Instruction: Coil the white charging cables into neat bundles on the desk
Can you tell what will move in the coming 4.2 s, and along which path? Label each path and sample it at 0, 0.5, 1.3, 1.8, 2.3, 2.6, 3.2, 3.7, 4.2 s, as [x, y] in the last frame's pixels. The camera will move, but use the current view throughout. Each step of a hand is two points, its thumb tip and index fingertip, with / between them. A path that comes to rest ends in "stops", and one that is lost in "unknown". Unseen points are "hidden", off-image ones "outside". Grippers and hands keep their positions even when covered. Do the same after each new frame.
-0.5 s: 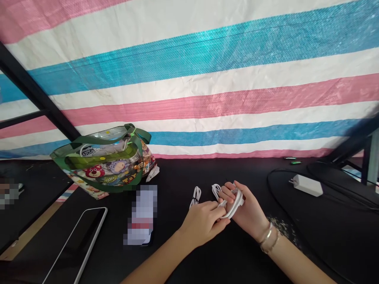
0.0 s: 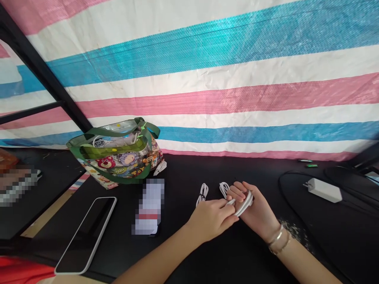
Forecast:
white USB charging cable: [241, 206] [241, 206] [219, 181] [208, 176] [226, 186] [236, 197] [248, 204] [241, 215] [239, 223]
left hand: [237, 217]/[230, 215] [236, 219]/[230, 214] [216, 189]/[209, 205] [207, 179]/[201, 196] [220, 197]/[217, 207] [233, 210]/[225, 213] [239, 222]/[238, 209] [238, 222]/[236, 198] [243, 236]/[240, 226]
right hand: [238, 182]/[247, 193] [238, 181]/[247, 193] [239, 179]/[241, 176] [235, 182]/[235, 181] [236, 185]/[228, 177] [242, 179]/[231, 182] [248, 175]/[252, 191] [256, 193]/[246, 210] [247, 211]/[239, 224]

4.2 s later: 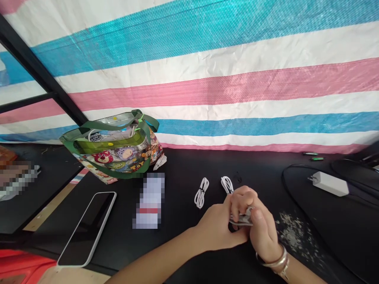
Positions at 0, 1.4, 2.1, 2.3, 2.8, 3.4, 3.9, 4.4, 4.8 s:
white USB charging cable: [242, 219] [221, 187] [218, 184] [218, 184] [216, 183] [217, 184] [222, 188] [225, 190] [227, 191]
black twist tie: [239, 176] hidden [230, 184] [231, 184] [230, 185] [230, 187] [232, 192] [239, 193] [245, 195]
left hand: [245, 231]/[242, 221] [222, 197]/[218, 196] [225, 192]/[221, 190] [227, 191]/[223, 189] [231, 190]/[229, 185] [226, 193]/[223, 193] [228, 196]/[226, 192] [230, 198]/[228, 197] [225, 198]/[225, 197]
right hand: [253, 207]/[243, 220] [233, 179]/[238, 181] [235, 183]/[230, 193] [231, 185]/[230, 196] [237, 187]/[233, 200] [233, 186]/[230, 198] [233, 182]/[226, 189] [235, 180]/[239, 196] [234, 186]/[225, 184]

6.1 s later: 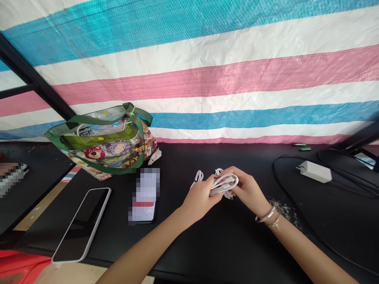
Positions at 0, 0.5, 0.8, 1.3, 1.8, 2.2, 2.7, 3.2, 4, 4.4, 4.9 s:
white USB charging cable: [223, 185] [221, 182] [218, 180] [217, 178] [219, 181] [220, 179] [221, 179] [223, 178] [224, 180] [218, 174] [218, 176]
black twist tie: hidden hidden hidden [218, 183] [217, 186] [219, 181] [220, 180] [221, 180] [221, 180] [216, 174] [217, 176]
left hand: [219, 192]/[221, 185] [216, 191]/[216, 182] [214, 188]/[216, 177] [217, 188]/[216, 176] [223, 193]/[222, 178] [219, 192]/[225, 177] [216, 181]/[228, 180] [217, 176]/[227, 174] [218, 177]/[224, 180] [208, 172]/[215, 172] [207, 175]/[219, 171]
right hand: [226, 182]/[221, 180] [218, 180]/[215, 180] [218, 176]/[212, 178] [217, 184]/[205, 176] [219, 190]/[206, 178] [220, 189]/[208, 179] [221, 187]/[218, 184] [221, 187]/[218, 184] [217, 189]/[211, 175] [228, 172]/[226, 160] [218, 179]/[215, 185]

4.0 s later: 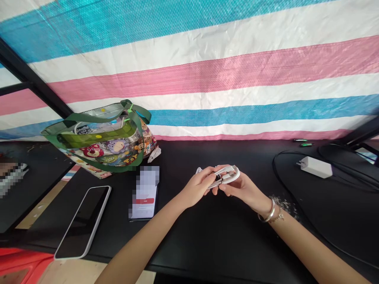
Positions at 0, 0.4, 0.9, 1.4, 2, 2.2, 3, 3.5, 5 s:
white USB charging cable: [223, 177] [217, 171] [218, 172] [218, 175] [215, 182] [216, 183] [222, 180] [220, 178] [222, 175]
left hand: [217, 173]/[223, 177] [208, 169]/[215, 168] [207, 172]/[218, 167] [208, 176]/[215, 172] [214, 186]/[219, 176] [216, 184]/[218, 180] [218, 182]/[215, 180] [213, 176]/[221, 174] [228, 188]/[221, 162]
right hand: [217, 185]/[211, 172] [228, 168]/[225, 156] [218, 176]/[215, 181] [217, 175]/[216, 182] [218, 174]/[217, 181] [218, 173]/[217, 181] [219, 172]/[216, 176] [220, 171]/[219, 177] [226, 168]/[224, 172]

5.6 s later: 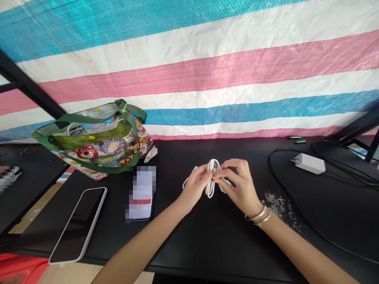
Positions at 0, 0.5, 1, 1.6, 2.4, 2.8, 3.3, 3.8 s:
white USB charging cable: [211, 177] [211, 169] [216, 174] [211, 183] [215, 185] [215, 183] stops
black twist tie: [212, 174] [214, 172] [217, 167] [213, 177] stops
left hand: [213, 169]/[220, 170] [211, 173]/[214, 166] [212, 174]/[218, 177] [210, 170]/[212, 158] [211, 171]/[212, 164] [209, 167]/[208, 164] [210, 169]/[205, 167] [211, 172]/[211, 170]
right hand: [214, 175]/[211, 177] [214, 170]/[215, 176] [219, 169]/[218, 173] [216, 178]/[214, 180] [217, 177]/[214, 178] [215, 174]/[214, 177] stops

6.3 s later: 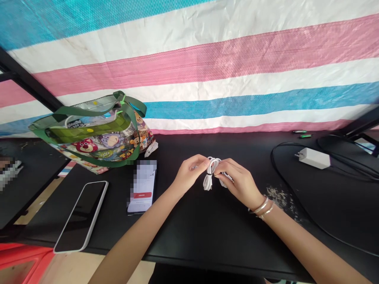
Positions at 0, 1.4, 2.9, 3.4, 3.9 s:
right hand: [215, 171]/[214, 178] [213, 175]/[211, 184] [212, 175]/[209, 184] [214, 172]/[210, 181] [212, 172]/[212, 182]

